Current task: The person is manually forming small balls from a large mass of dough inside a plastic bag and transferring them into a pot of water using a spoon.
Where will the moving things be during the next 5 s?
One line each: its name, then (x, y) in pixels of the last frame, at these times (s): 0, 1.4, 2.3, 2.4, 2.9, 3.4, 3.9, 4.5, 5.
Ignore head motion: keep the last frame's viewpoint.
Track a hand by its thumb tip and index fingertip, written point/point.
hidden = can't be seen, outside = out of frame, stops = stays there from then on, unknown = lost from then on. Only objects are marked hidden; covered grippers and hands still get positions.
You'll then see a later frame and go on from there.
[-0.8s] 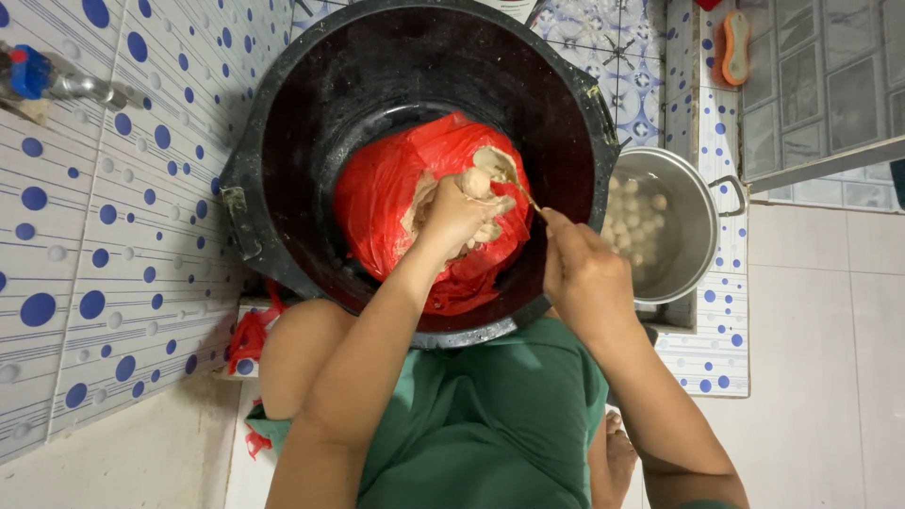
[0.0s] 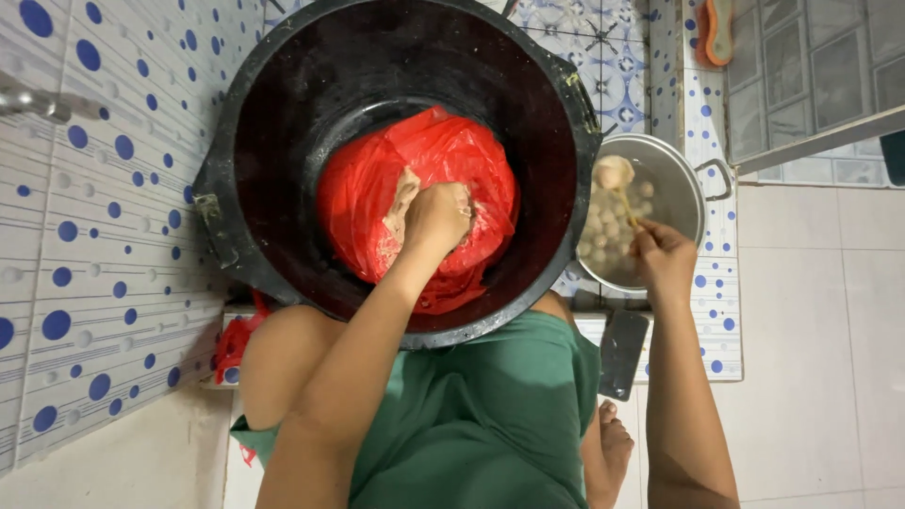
gold metal spoon: (624, 199) (521, 242) (485, 288) (486, 294) (492, 231) (486, 225) (497, 231) hidden hidden
handful of beige dough: hidden (482, 185) (435, 238) (427, 232) (410, 221) (429, 221) (444, 230) stops
left hand: (464, 211)/(467, 211) (518, 209)/(517, 200) (415, 196)/(437, 215) (408, 196)/(427, 210) (445, 222)/(417, 232) (457, 209)/(452, 215) (490, 244)/(471, 244) (486, 236)/(480, 230) (489, 225)/(470, 239)
right hand: (637, 229)/(633, 225) (548, 255)/(534, 246) (511, 315)/(492, 298) (511, 315)/(494, 299) (520, 256)/(511, 244) (515, 254)/(507, 243) (515, 251)/(510, 240) stops

